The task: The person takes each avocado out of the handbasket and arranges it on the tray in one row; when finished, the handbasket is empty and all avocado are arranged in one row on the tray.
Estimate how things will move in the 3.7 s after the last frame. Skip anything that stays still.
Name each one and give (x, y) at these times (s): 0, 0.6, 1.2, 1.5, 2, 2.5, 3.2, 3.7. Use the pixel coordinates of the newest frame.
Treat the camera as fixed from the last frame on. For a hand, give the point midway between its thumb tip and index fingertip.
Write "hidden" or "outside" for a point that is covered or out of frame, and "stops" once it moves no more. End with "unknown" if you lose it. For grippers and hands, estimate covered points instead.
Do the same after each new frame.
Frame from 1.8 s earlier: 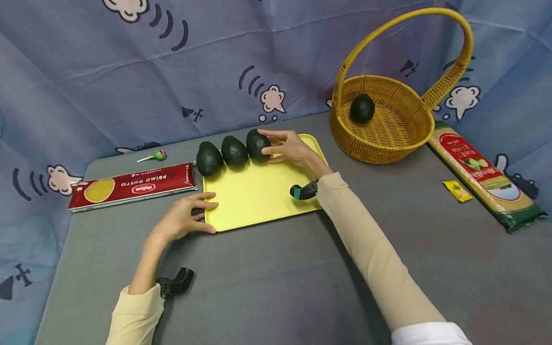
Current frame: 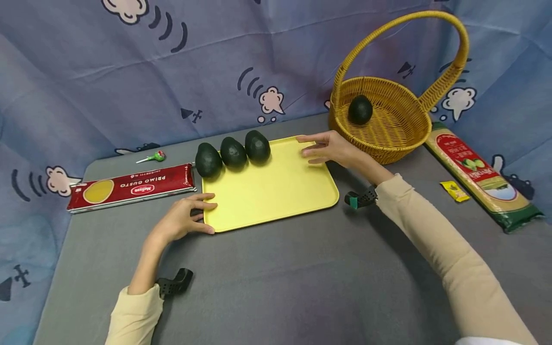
dark green avocado: (361, 110) (361, 110) (361, 110) (361, 110) (361, 110) (361, 111) (369, 115) (370, 117)
right hand: (310, 147) (367, 128) (388, 94) (384, 91) (373, 97) (372, 102) (381, 105) (381, 108)

